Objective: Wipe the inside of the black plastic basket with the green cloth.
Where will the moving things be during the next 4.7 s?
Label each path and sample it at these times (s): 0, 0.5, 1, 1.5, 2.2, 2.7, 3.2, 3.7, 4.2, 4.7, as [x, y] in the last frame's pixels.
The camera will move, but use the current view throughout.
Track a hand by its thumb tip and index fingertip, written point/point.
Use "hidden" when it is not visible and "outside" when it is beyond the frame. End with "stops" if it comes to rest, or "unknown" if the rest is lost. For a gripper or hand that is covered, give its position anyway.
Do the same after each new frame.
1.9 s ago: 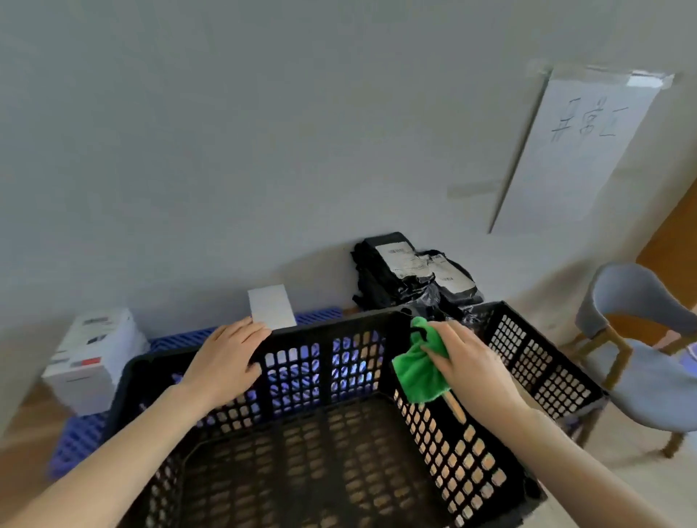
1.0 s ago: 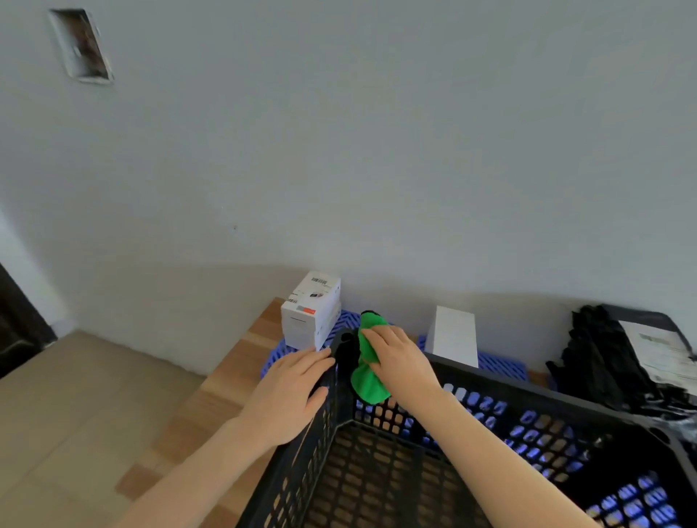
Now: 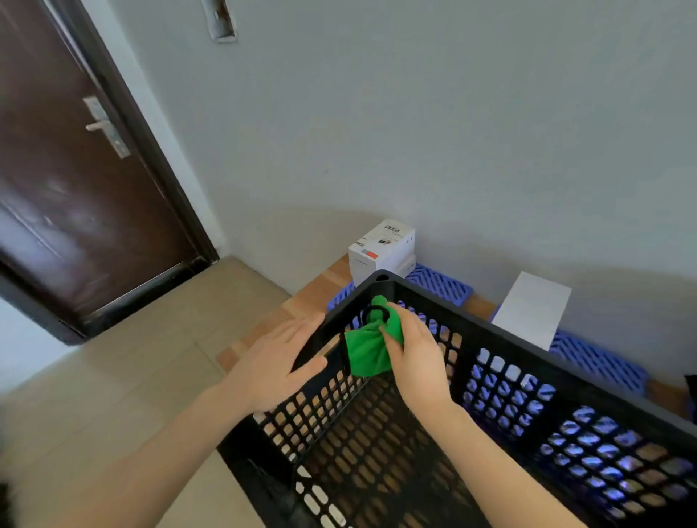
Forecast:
green cloth: [372, 341] [361, 314] [362, 347] [364, 327] [363, 384] [375, 397] [349, 368] [344, 363] [368, 307] [375, 368]
left hand: [323, 356]/[321, 314] [359, 325]/[358, 288] [356, 328]/[361, 288] stops
right hand: [384, 330]/[389, 300] [353, 323]/[371, 294] [356, 358]/[380, 329] [357, 331]/[376, 308] [368, 386]/[384, 360] [386, 364]/[396, 368] [344, 365]/[369, 342] [346, 359]/[361, 339] [363, 312]/[380, 296] [373, 374]/[387, 363]

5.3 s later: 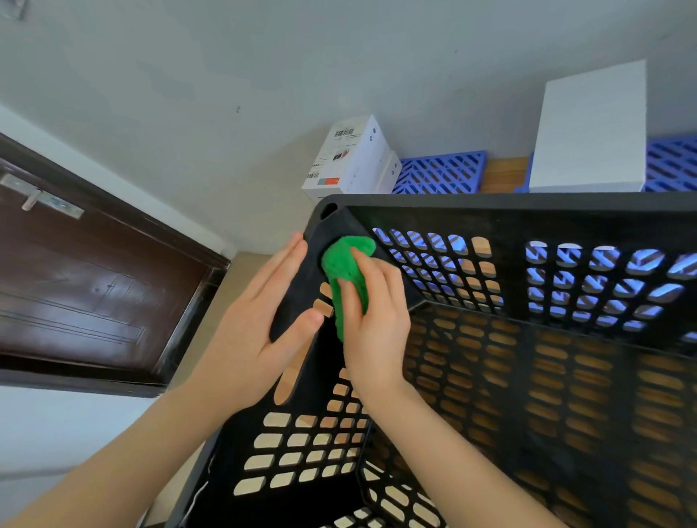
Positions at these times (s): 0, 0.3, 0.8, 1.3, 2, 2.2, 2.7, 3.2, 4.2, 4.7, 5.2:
green cloth: [345, 272] [336, 257] [382, 300] [359, 291] [393, 335] [366, 309] [362, 322] [360, 333] [344, 342] [373, 373] [315, 356]
left hand: [321, 306]/[307, 238] [320, 304]/[309, 237] [320, 306]/[308, 238] [308, 298]/[306, 242] [308, 295]/[306, 238] [303, 292]/[306, 240] [303, 291]/[306, 238] [312, 291]/[319, 240] [313, 296]/[319, 244] stops
right hand: [348, 278]/[357, 249] [327, 273]/[338, 239] [386, 320]/[390, 291] [362, 287]/[369, 263] [395, 335]/[406, 313] [367, 310]/[377, 283] [365, 340]/[367, 308] [360, 337]/[367, 306] [344, 348]/[348, 318] [373, 387]/[373, 358] [309, 360]/[312, 325]

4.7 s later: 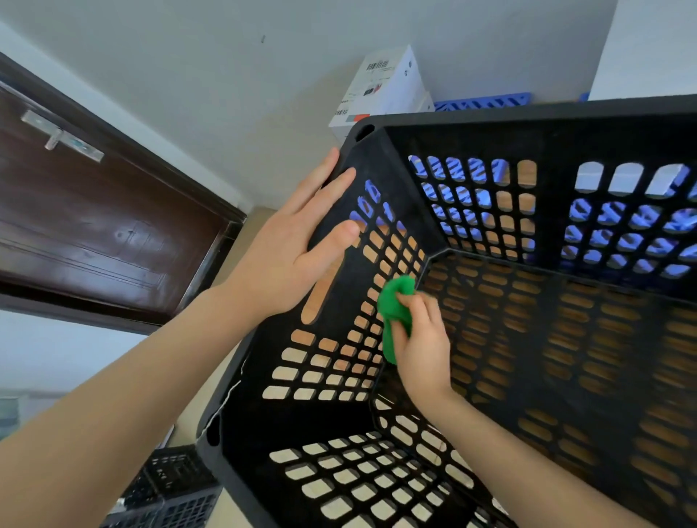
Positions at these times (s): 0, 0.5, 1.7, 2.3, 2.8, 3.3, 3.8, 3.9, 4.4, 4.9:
green cloth: [394, 310] [344, 279] [328, 309] [367, 329] [339, 343] [344, 357] [341, 374] [366, 377] [324, 389] [280, 409]
right hand: [393, 323]/[395, 297] [338, 283]/[343, 247] [332, 332]/[326, 304] [362, 335]/[368, 311] [344, 368]/[337, 344] [341, 368]/[341, 338] [345, 394]/[334, 380] [370, 401]/[358, 382] [324, 396]/[317, 364] [297, 424]/[278, 399]

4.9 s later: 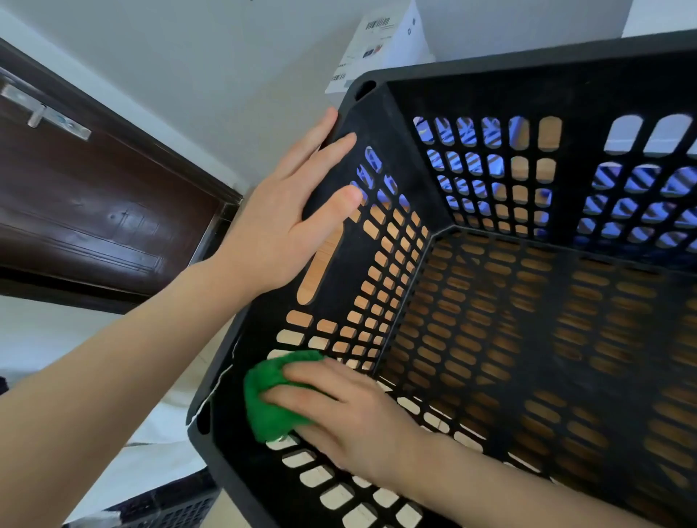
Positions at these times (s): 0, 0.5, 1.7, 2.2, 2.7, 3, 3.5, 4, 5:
green cloth: [276, 394] [351, 397] [290, 377] [361, 370] [289, 343] [332, 353] [422, 330] [488, 322] [398, 99]
left hand: [354, 182]/[354, 131] [354, 184]/[354, 134] [355, 180]/[356, 131] [354, 178]/[357, 133] [352, 181]/[355, 134] [355, 186]/[356, 137] [360, 192]/[358, 128] [322, 191]/[349, 113] [350, 167]/[326, 91]
right hand: [293, 409]/[273, 383] [361, 413]/[342, 382] [300, 390]/[286, 351] [368, 396]/[354, 372] [296, 345]/[284, 315] [341, 359]/[331, 344] [428, 331]/[407, 299] [488, 320]/[473, 279] [424, 132]/[383, 101]

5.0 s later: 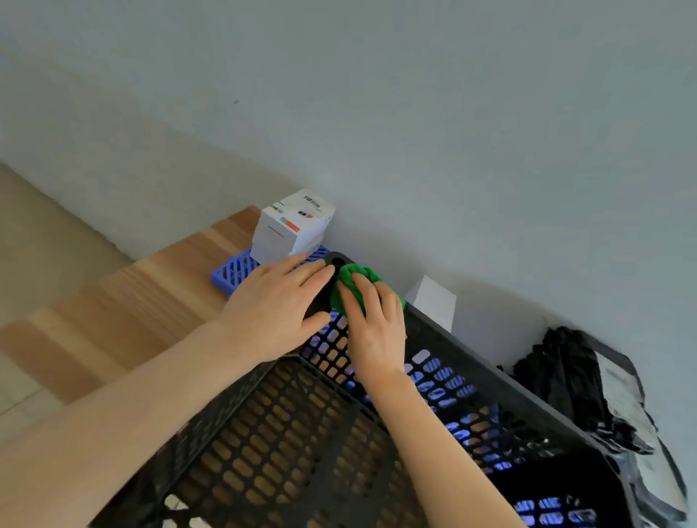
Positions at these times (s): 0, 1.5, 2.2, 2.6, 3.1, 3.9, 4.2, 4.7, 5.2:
green cloth: [357, 285] [361, 303] [346, 344] [372, 356] [338, 400] [372, 365] [341, 380] [398, 370] [371, 387]
left hand: [333, 309]/[334, 259] [310, 307]/[326, 264] [305, 314]/[330, 270] [316, 316]/[337, 268] [307, 310]/[328, 267] [321, 315]/[337, 266] stops
right hand: [361, 309]/[349, 280] [373, 317]/[362, 301] [358, 355]/[351, 349] [384, 358]/[373, 345] [352, 413]/[344, 406] [388, 378]/[379, 370] [357, 401]/[346, 392] [419, 369]/[412, 365] [390, 405]/[377, 397]

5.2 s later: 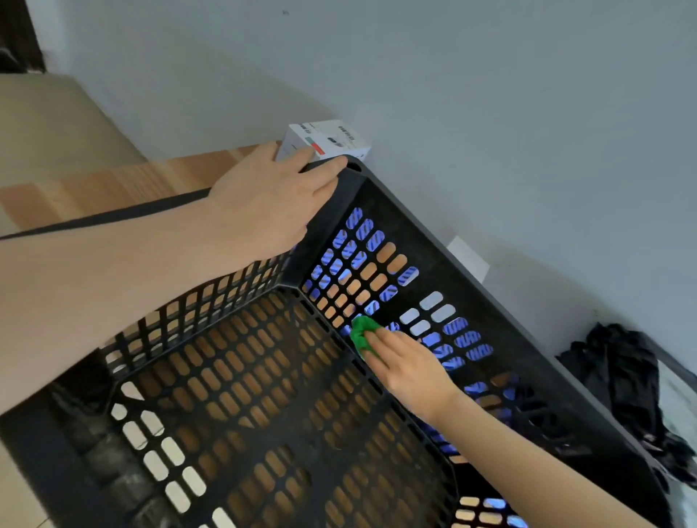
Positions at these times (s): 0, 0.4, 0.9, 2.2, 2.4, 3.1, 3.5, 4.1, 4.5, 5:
green cloth: [364, 332] [363, 371] [496, 431] [450, 457] [456, 451] [556, 454] [499, 464] [589, 439] [441, 445] [566, 409]
left hand: [317, 219]/[347, 164] [302, 230]/[328, 175] [277, 278]/[304, 210] [495, 324]/[566, 342] [479, 332]/[548, 358] [477, 337]/[533, 361] [471, 334]/[533, 362] [480, 339]/[544, 362] [482, 339]/[540, 362] [507, 331]/[576, 353]
right hand: [381, 357]/[368, 345] [377, 386]/[378, 388] [494, 482]/[493, 440] [473, 485]/[469, 497] [471, 469]/[458, 481] [573, 469]/[574, 475] [493, 457]/[507, 481] [589, 436]/[610, 458] [436, 445]/[443, 464] [553, 403]/[581, 426]

